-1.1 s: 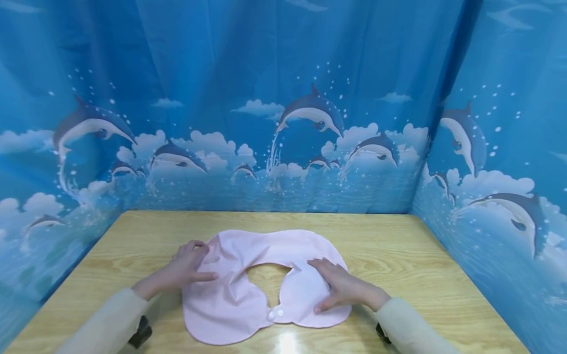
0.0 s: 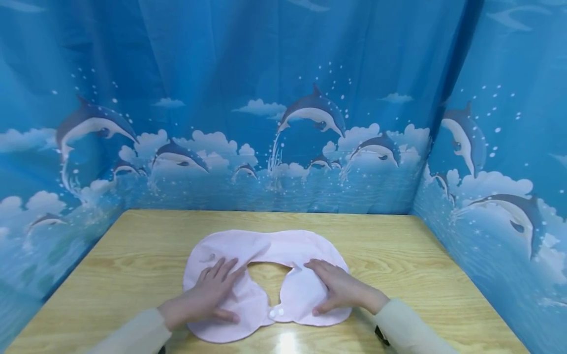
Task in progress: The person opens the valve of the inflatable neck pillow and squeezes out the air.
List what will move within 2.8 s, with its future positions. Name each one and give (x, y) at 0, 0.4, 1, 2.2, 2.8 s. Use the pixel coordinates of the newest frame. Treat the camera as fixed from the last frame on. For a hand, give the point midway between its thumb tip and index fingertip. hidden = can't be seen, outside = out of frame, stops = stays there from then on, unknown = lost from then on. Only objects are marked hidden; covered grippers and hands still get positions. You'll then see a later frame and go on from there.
left hand: (241, 291) (243, 302) (245, 301) (252, 288) (239, 290)

